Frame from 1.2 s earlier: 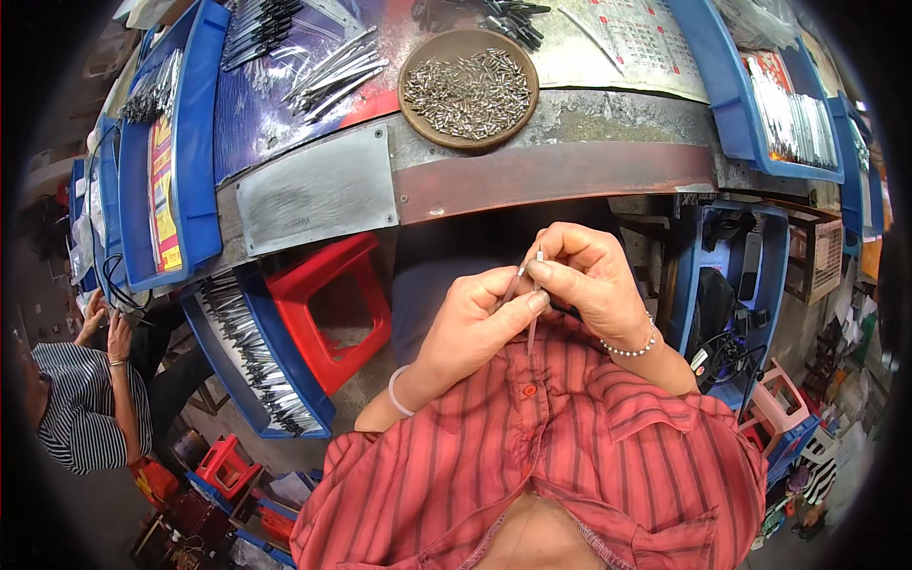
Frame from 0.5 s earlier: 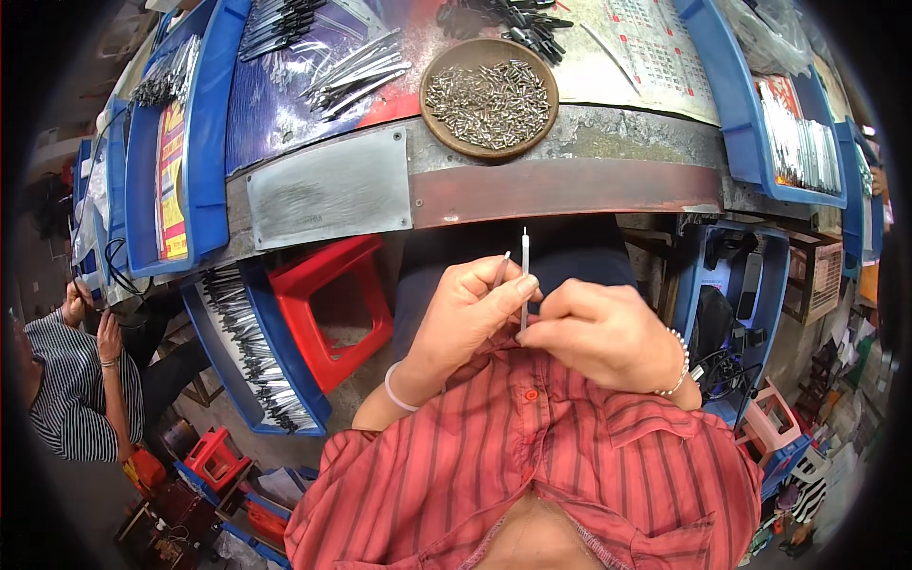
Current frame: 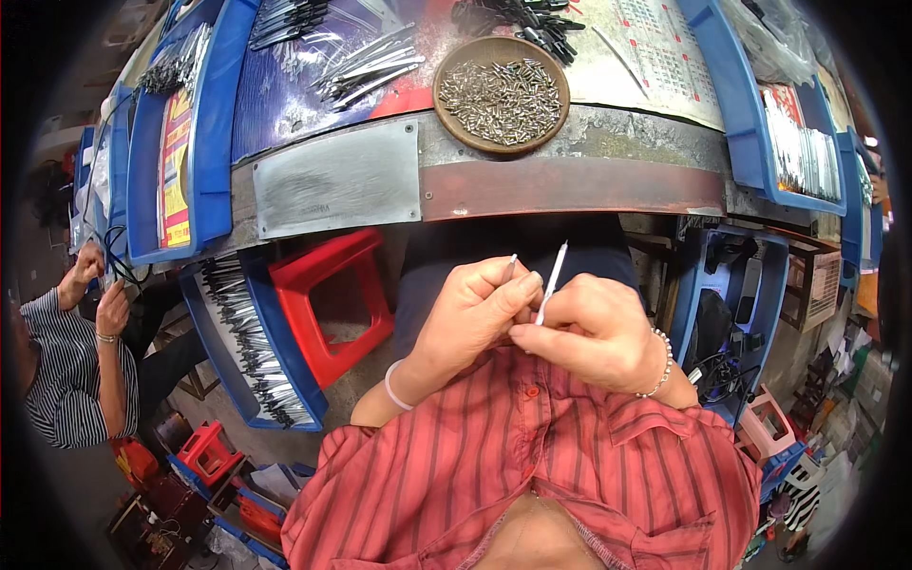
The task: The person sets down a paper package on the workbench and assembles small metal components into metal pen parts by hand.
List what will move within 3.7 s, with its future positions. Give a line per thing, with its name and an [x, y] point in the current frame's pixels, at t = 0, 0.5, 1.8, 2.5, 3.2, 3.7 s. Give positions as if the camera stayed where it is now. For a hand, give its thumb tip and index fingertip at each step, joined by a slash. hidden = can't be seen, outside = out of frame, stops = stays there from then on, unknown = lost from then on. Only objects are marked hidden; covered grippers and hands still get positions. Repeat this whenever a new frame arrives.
slim silver pen barrel with metal tip: [507, 275] [523, 269] [547, 272] [551, 287] [540, 320] [544, 307]
slim silver pen barrel with metal tip: [550, 286] [570, 296] [559, 270] [562, 282] [546, 319] [551, 306]
left hand: [528, 274]/[537, 295] [524, 275]/[546, 255] [543, 293]/[544, 296] [545, 305]/[541, 305] [559, 289]/[550, 289] [556, 270]/[552, 272]
right hand: [545, 343]/[532, 333] [571, 286]/[569, 268] [549, 283]/[555, 269] [551, 295]/[556, 280] [556, 251]/[562, 262] [552, 227]/[562, 243]

